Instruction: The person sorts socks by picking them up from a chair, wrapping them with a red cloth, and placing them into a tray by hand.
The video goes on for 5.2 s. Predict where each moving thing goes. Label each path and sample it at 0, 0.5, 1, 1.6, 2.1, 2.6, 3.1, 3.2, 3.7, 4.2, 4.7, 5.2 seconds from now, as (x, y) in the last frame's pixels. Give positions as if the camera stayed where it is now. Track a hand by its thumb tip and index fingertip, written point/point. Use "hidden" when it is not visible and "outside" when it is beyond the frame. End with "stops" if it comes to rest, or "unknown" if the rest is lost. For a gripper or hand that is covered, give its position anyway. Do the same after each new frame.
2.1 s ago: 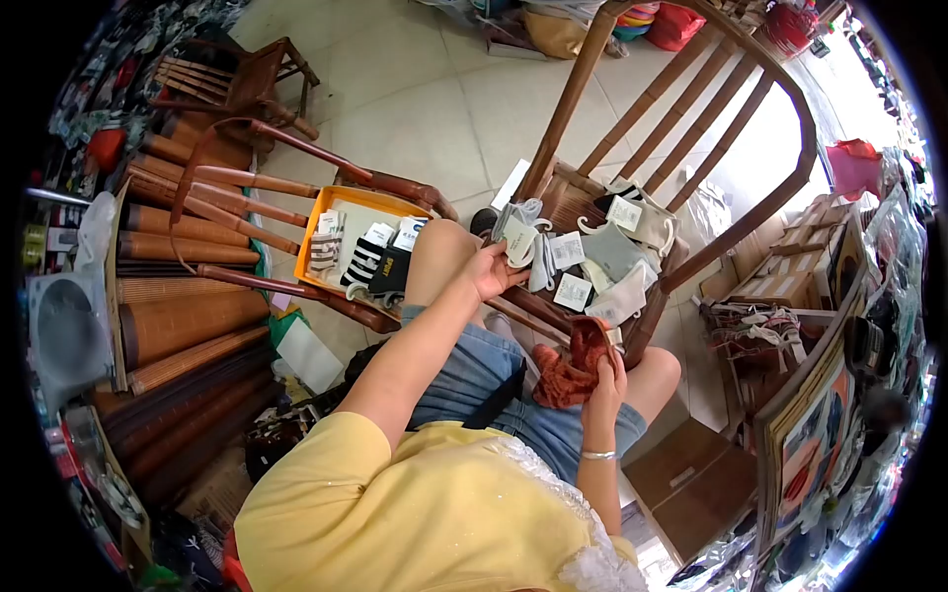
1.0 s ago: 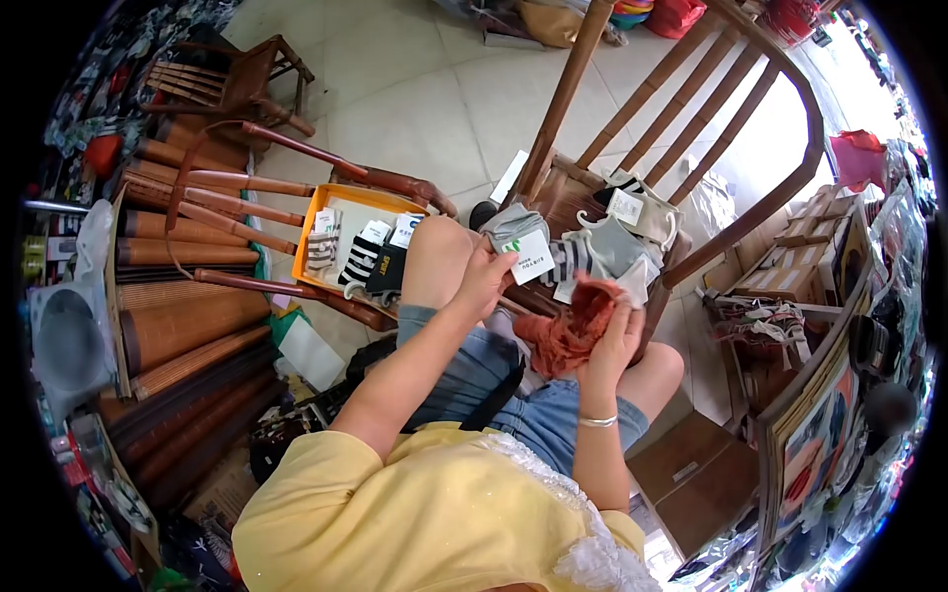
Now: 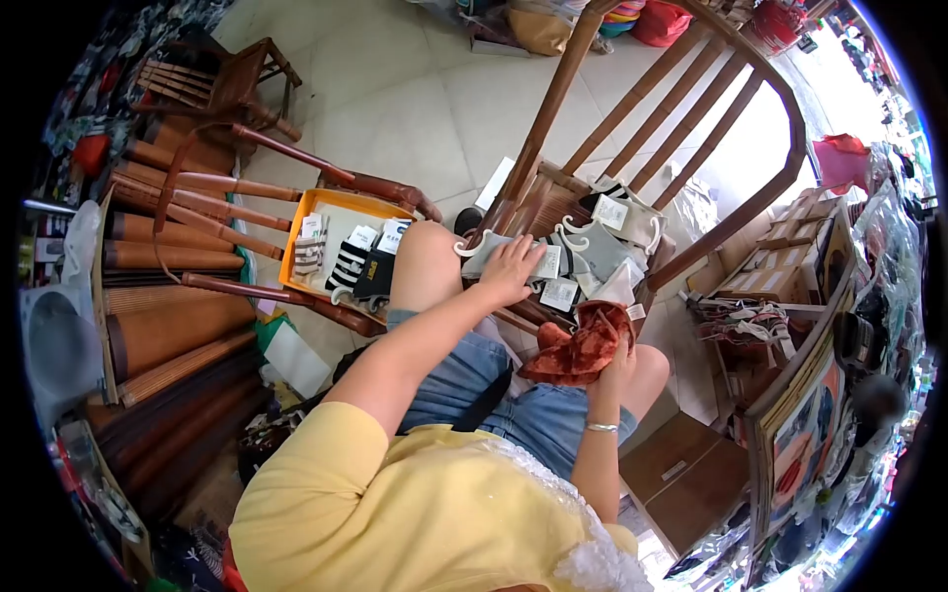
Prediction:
rust-red cloth: (582, 346) (569, 293) (588, 312) (594, 333) (563, 351) (581, 333) (524, 365) (536, 356) (610, 340) (558, 275) (562, 317) (544, 309)
grey socks with green-and-white label: (492, 256) (524, 268) (571, 286) (553, 354) (520, 372) (532, 350) (513, 271) (520, 275) (498, 243) (495, 237) (322, 240) (332, 238)
left hand: (532, 284)/(546, 247) (560, 306)/(563, 272) (564, 303)/(566, 255) (553, 335)/(575, 289) (551, 343)/(564, 308) (540, 338)/(555, 303) (488, 212)/(508, 221) (488, 220)/(509, 222) (495, 248)/(499, 232) (504, 269)/(513, 260) (323, 245)/(312, 233) (325, 245)/(316, 234)
right hand: (625, 332)/(617, 320) (572, 287)/(574, 269) (612, 280)/(619, 267) (631, 285)/(630, 271) (588, 277)/(596, 256) (637, 275)/(615, 259) (531, 344)/(539, 309) (544, 330)/(555, 294) (607, 325)/(600, 312) (522, 305)/(534, 267) (597, 315)/(604, 307) (572, 300)/(591, 299)

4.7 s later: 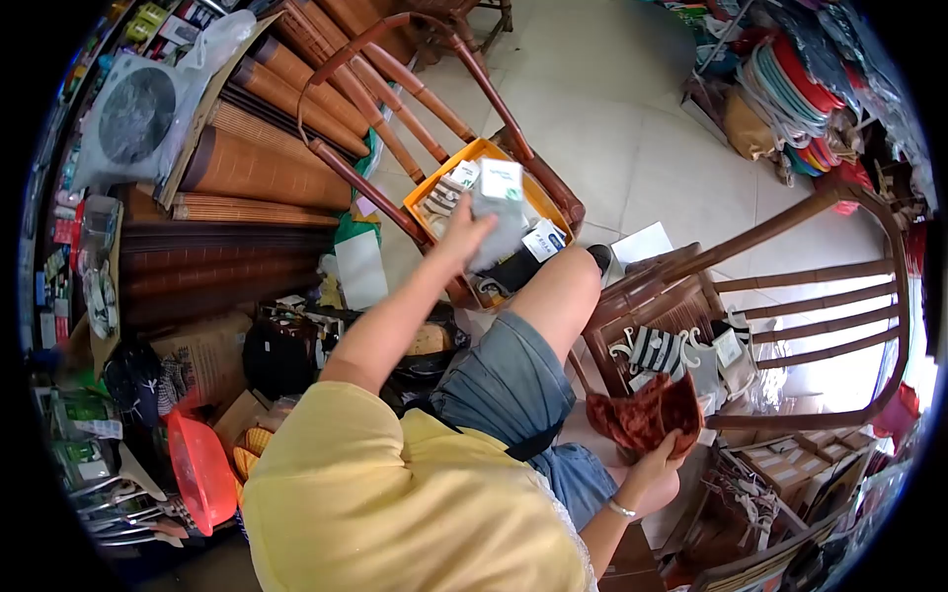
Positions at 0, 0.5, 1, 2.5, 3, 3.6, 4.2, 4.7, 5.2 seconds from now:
rust-red cloth: (647, 416) (641, 402) (634, 387) (625, 391) (622, 387) (613, 377) (614, 379) stops
grey socks with green-and-white label: (496, 212) (482, 198) (475, 199) (474, 201) (486, 193) (485, 197) (503, 192) (503, 188) (490, 200)
left hand: (496, 218)/(488, 196) (471, 201)/(468, 184) (465, 213)/(461, 196) (455, 213)/(449, 200) (466, 205)/(465, 194) (461, 212)/(463, 199) (497, 186)/(507, 176) (497, 188)/(498, 171) (487, 209)/(491, 203)
right hand: (675, 434)/(681, 429) (671, 413)/(680, 418) (659, 397)/(663, 402) (647, 398)/(647, 408) (645, 394)/(644, 400) (634, 381)/(635, 394) (634, 390)/(638, 386) (632, 385)/(638, 379) (635, 394)/(641, 387)

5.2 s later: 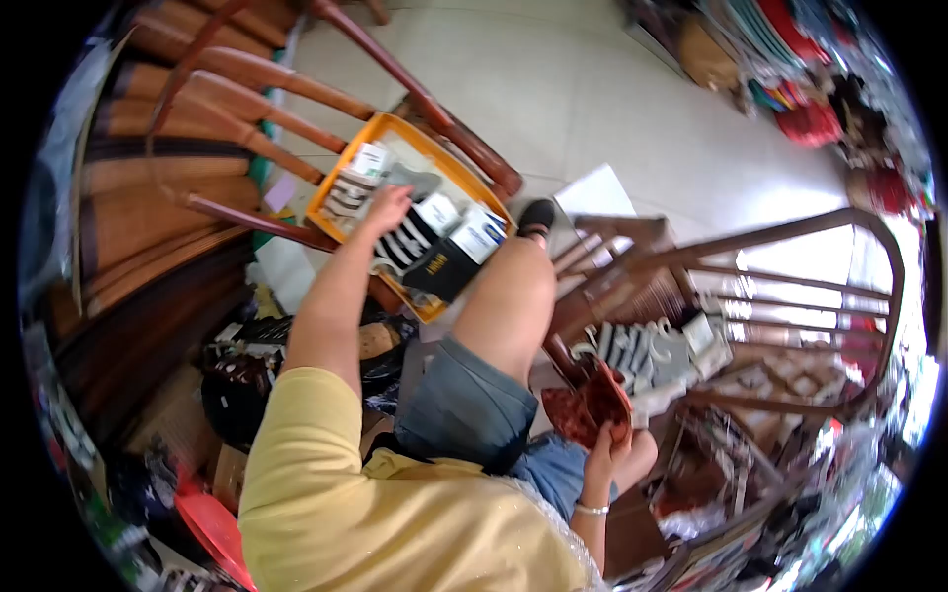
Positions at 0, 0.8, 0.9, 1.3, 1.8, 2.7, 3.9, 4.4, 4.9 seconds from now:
rust-red cloth: (588, 408) (629, 473) (637, 483) (646, 437) (680, 455) (657, 439) (644, 448) (658, 468) (656, 477)
grey socks with dark stripes: (622, 349) (636, 358) (623, 364) hidden hidden (656, 428) (657, 425) (684, 429) (677, 384)
left hand: (406, 199)/(409, 189) (628, 361)/(636, 332) (617, 368)/(619, 343) (625, 392)/(633, 376) (642, 430)/(652, 411) (645, 418)/(672, 420) (654, 442)/(664, 421) (641, 427)/(666, 426) (618, 392)/(643, 407)
right hand: (606, 422)/(611, 412) (639, 499)/(657, 484) (645, 505)/(664, 490) (614, 434)/(644, 418) (661, 442)/(680, 428) (662, 438)/(677, 418) (659, 448)/(657, 428) (615, 475)/(652, 467) (615, 483)/(648, 479)

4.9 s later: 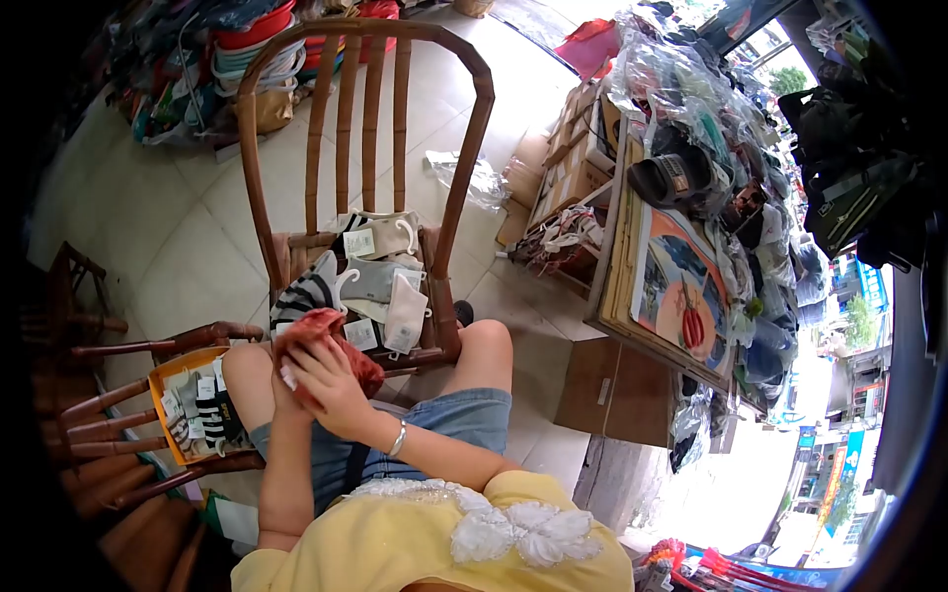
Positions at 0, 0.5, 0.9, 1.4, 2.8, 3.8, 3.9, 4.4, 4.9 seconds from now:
rust-red cloth: (326, 351) (322, 355) (323, 351) (341, 394) (372, 380) (348, 381) (352, 382) (374, 379) hidden
grey socks with dark stripes: (308, 293) (299, 292) (288, 290) (302, 377) (169, 423) (179, 407) stops
left hand: (274, 347)/(300, 332) (270, 344)/(296, 322) (269, 352)/(295, 331) (283, 360)/(266, 340) (147, 408)/(151, 409) (191, 428)/(185, 418) (199, 436)/(191, 424) (214, 448)/(200, 441) (201, 438)/(197, 434)
right hand: (303, 390)/(288, 361) (300, 396)/(281, 362) (303, 394)/(290, 351) (323, 367)/(335, 363) (371, 355)/(380, 338) (345, 357)/(357, 337) (350, 358)/(361, 337) (391, 356)/(397, 338) unknown

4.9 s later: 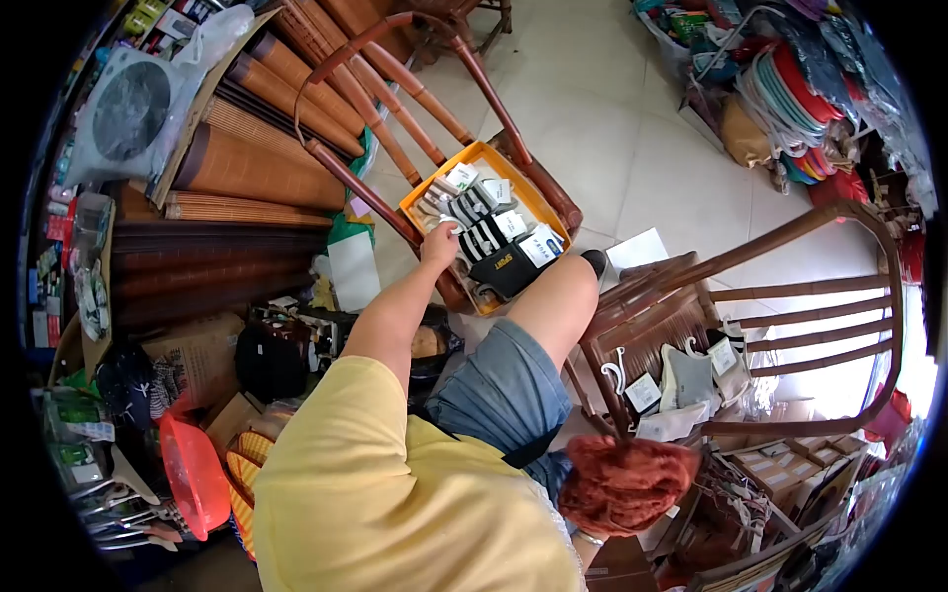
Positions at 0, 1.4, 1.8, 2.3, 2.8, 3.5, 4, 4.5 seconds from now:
rust-red cloth: hidden hidden hidden hidden (586, 443) (599, 484) (615, 495) (658, 445)
grey socks with dark stripes: (474, 203) (470, 193) (483, 195) (485, 195) (491, 196) (500, 208) stops
left hand: (453, 235)/(453, 226) (447, 198)/(451, 197) (472, 196)/(463, 182) (474, 197)/(468, 187) (475, 211)/(481, 197) (643, 401)/(663, 379) (660, 424)/(670, 410) (647, 424)/(650, 413)

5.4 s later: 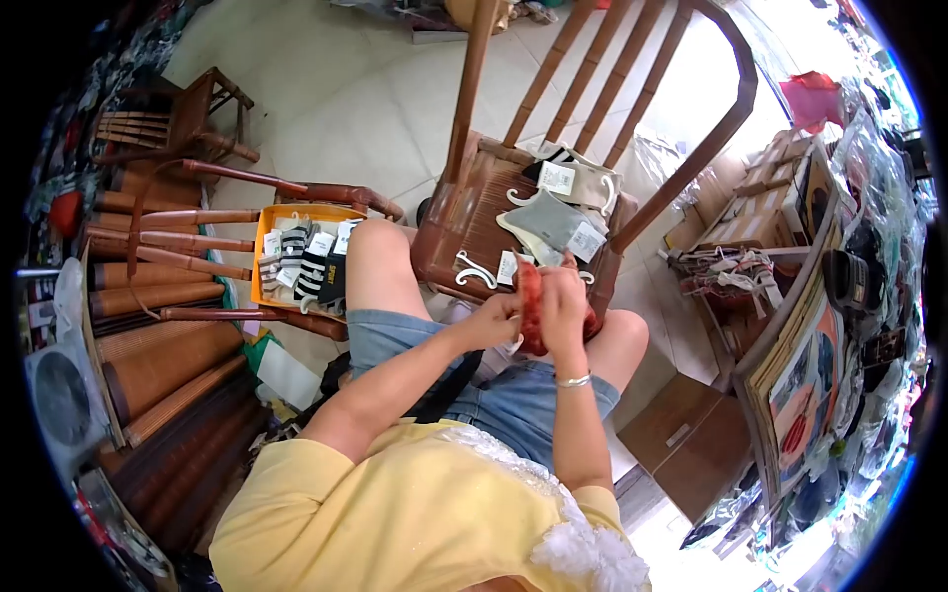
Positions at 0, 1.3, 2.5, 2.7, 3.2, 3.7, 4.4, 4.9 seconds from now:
rust-red cloth: (539, 308) (549, 280) (484, 305) (458, 309) (466, 309) (468, 295) (496, 265) (456, 277)
pale pinkish-white socks: (501, 337) (475, 284) (453, 218) (448, 242) (419, 295) (449, 343) (439, 312) (450, 348)
left hand: (529, 322)/(540, 316) (466, 313)/(476, 269) (420, 227)/(449, 228) (431, 253)/(460, 256) (390, 271)/(384, 246) (453, 310)/(463, 282) (442, 304)/(455, 294) (461, 323)/(470, 318)
right hand: (549, 282)/(547, 281) (532, 273)/(529, 255) (475, 323)/(486, 283) (452, 327)/(447, 280) (471, 315)/(464, 275) (467, 301)/(455, 259) (477, 279)/(475, 243) (450, 290)/(467, 270)

